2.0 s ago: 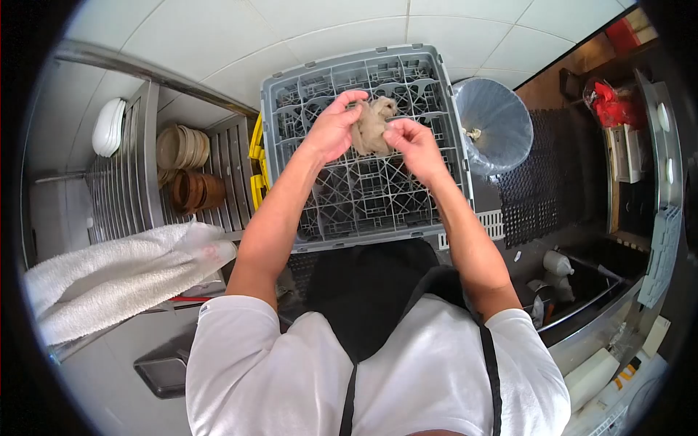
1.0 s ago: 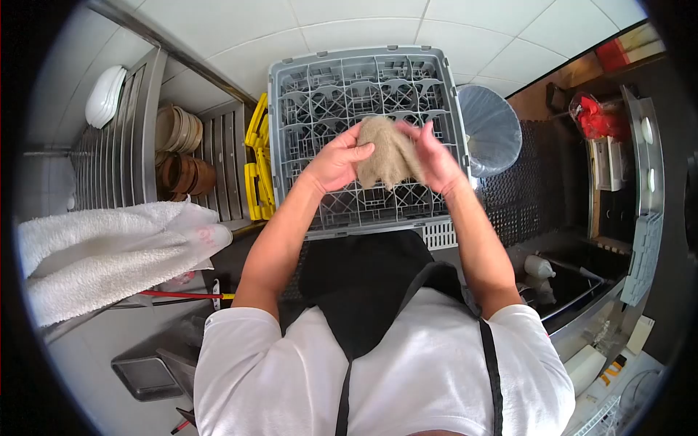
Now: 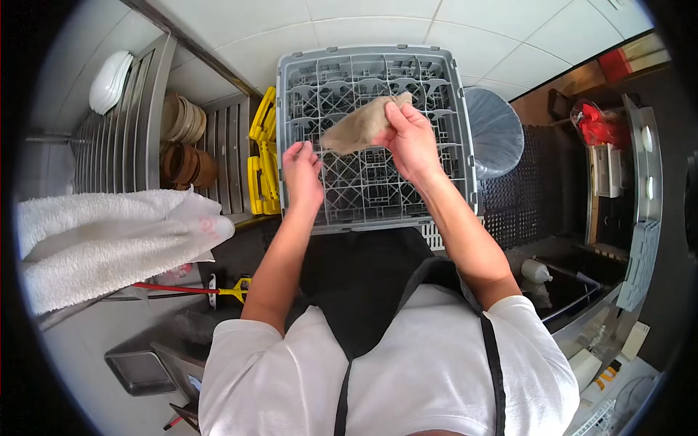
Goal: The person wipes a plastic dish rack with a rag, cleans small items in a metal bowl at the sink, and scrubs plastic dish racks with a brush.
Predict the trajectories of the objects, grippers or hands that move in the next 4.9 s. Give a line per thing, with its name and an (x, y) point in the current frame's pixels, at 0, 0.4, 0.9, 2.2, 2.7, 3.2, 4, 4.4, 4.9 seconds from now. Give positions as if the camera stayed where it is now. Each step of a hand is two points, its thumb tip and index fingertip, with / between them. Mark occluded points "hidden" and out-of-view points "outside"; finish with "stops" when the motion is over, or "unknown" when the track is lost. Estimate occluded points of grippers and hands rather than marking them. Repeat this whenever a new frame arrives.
beige cleaning rag: (363, 124) (373, 124) (356, 139) (342, 129) (356, 119) (353, 118) (358, 141) stops
left hand: (303, 141)/(304, 143) (334, 119)/(364, 111) (307, 122)/(352, 111) (352, 139)/(346, 140) (368, 138)/(368, 136) (362, 140)/(361, 138) stops
right hand: (391, 102)/(381, 109) (371, 152)/(373, 146) (417, 121)/(401, 107) (484, 127)/(484, 135) (476, 132)/(472, 143) stops

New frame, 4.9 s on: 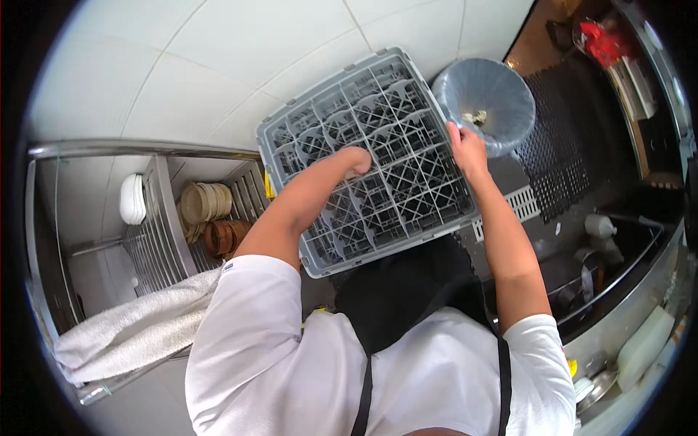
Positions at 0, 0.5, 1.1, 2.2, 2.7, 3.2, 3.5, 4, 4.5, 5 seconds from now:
beige cleaning rag: (351, 174) (347, 164) (342, 151) (362, 145) (403, 186) (373, 115) (399, 135) (400, 133) (405, 124) (394, 129)
left hand: (354, 169)/(353, 171) (357, 171)/(360, 172) (352, 172)/(358, 170) (371, 177)/(365, 152) (285, 169)/(270, 156) (282, 154)/(255, 150) (281, 155)/(258, 151) (279, 156)/(265, 158) stops
right hand: (450, 123)/(456, 136) (449, 124)/(457, 137) (450, 122)/(456, 135) (409, 146)/(402, 143) (404, 158)/(393, 158) (376, 119)/(376, 115) (377, 116)/(379, 113) (376, 120)/(374, 116) (379, 118)/(383, 117) (372, 131)/(371, 125)

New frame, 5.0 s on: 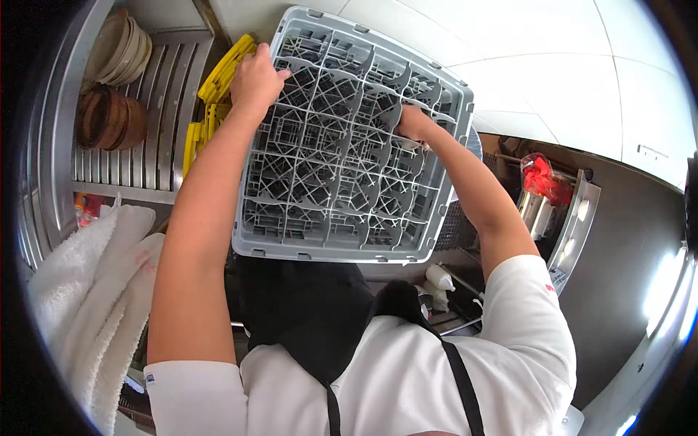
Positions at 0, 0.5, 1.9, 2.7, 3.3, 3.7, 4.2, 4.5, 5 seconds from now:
beige cleaning rag: (409, 143) (407, 145) (398, 146) (395, 145) (431, 124) (436, 122) (405, 100) (414, 94) (398, 93)
right hand: (389, 127)/(388, 118) (399, 126)/(396, 122) (392, 132)/(388, 127) (391, 128)/(388, 125) (425, 131)/(437, 121) (428, 125)/(441, 124) (409, 105)/(408, 91) (422, 88)/(423, 87) (411, 89)/(411, 85)

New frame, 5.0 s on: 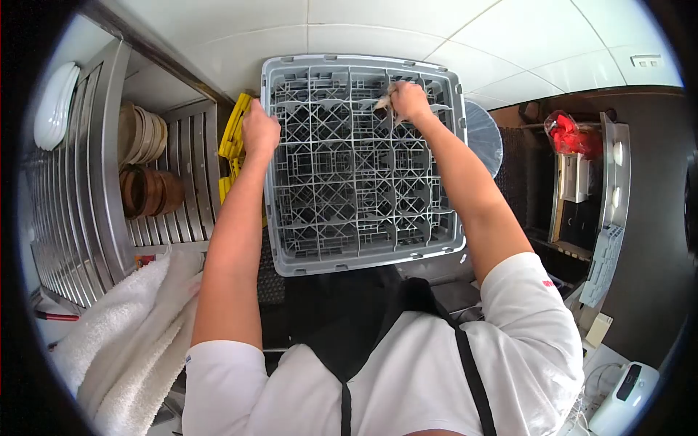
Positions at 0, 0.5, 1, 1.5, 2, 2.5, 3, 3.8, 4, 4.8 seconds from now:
beige cleaning rag: (386, 100) (391, 96) (355, 101) (318, 91) (322, 129) (321, 126) (338, 135) (352, 187) (319, 192) (289, 237)
left hand: (272, 115)/(260, 108) (271, 115)/(260, 107) (272, 116)/(261, 109) (267, 115)/(260, 107) (272, 111)/(260, 107) (271, 110)/(262, 106) (273, 110)/(261, 106) (273, 109)/(259, 104) (273, 109)/(259, 104) (263, 170)/(253, 162)
right hand: (395, 93)/(396, 89) (394, 92)/(397, 89) (356, 107)/(352, 102) (321, 89)/(319, 87) (332, 134)/(320, 131) (333, 135)/(325, 126) (343, 144)/(340, 132) (341, 197)/(350, 184) (315, 203)/(323, 191) (296, 242)/(293, 227)

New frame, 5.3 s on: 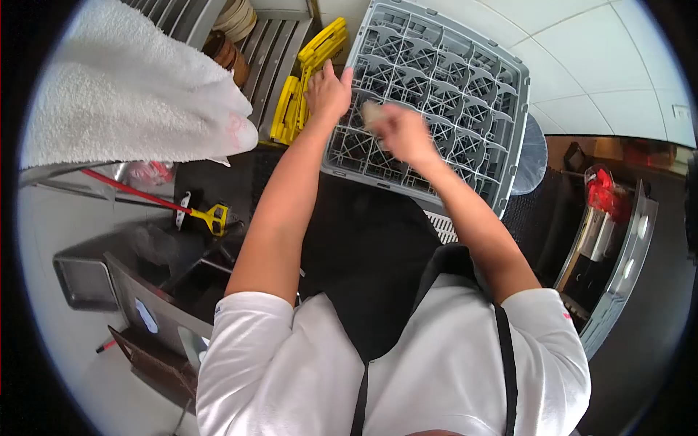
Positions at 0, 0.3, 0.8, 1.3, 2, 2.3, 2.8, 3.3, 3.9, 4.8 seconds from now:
beige cleaning rag: (374, 116) (419, 124) (368, 162) (368, 169) (381, 139) (400, 124) (391, 130) (369, 178) (479, 211) (546, 143)
right hand: (383, 124)/(380, 119) (417, 120)/(422, 114) (368, 165)/(367, 161) (372, 162)/(366, 156) (392, 148)/(391, 141) (408, 116)/(409, 112) (393, 137)/(393, 130) (377, 191)/(373, 178) (485, 222)/(482, 212) (542, 148)/(545, 142)

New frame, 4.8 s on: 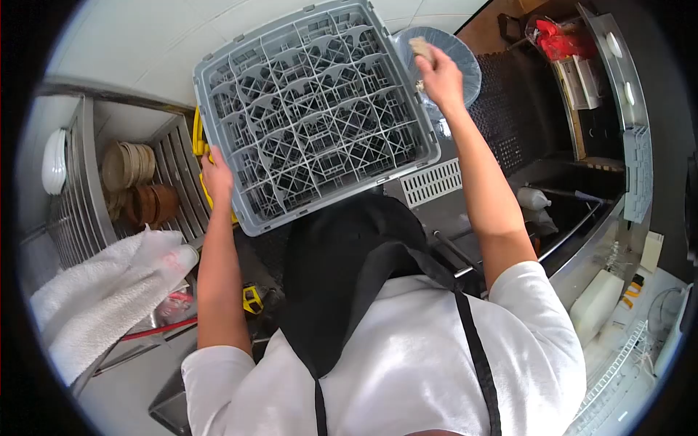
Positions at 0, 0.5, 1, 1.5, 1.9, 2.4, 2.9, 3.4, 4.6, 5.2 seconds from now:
beige cleaning rag: (421, 50) (431, 75) (385, 101) (378, 97) (317, 50) (324, 60) (320, 50) (261, 29) (437, 123) (455, 317)
left hand: (214, 146)/(208, 151) (214, 147)/(207, 151) (215, 145)/(215, 156) (215, 146)/(215, 156) (216, 146)/(216, 156) (216, 146)/(217, 157) (215, 146)/(217, 156) (217, 147)/(215, 154) (216, 145)/(205, 147) (425, 326)/(460, 300)
right hand: (418, 59)/(421, 49) (429, 86)/(434, 79) (385, 110)/(384, 111) (381, 98)/(387, 97) (322, 42)/(321, 46) (327, 50)/(324, 48) (323, 41)/(319, 38) (262, 31)/(272, 16) (437, 119)/(437, 115) (461, 322)/(463, 317)

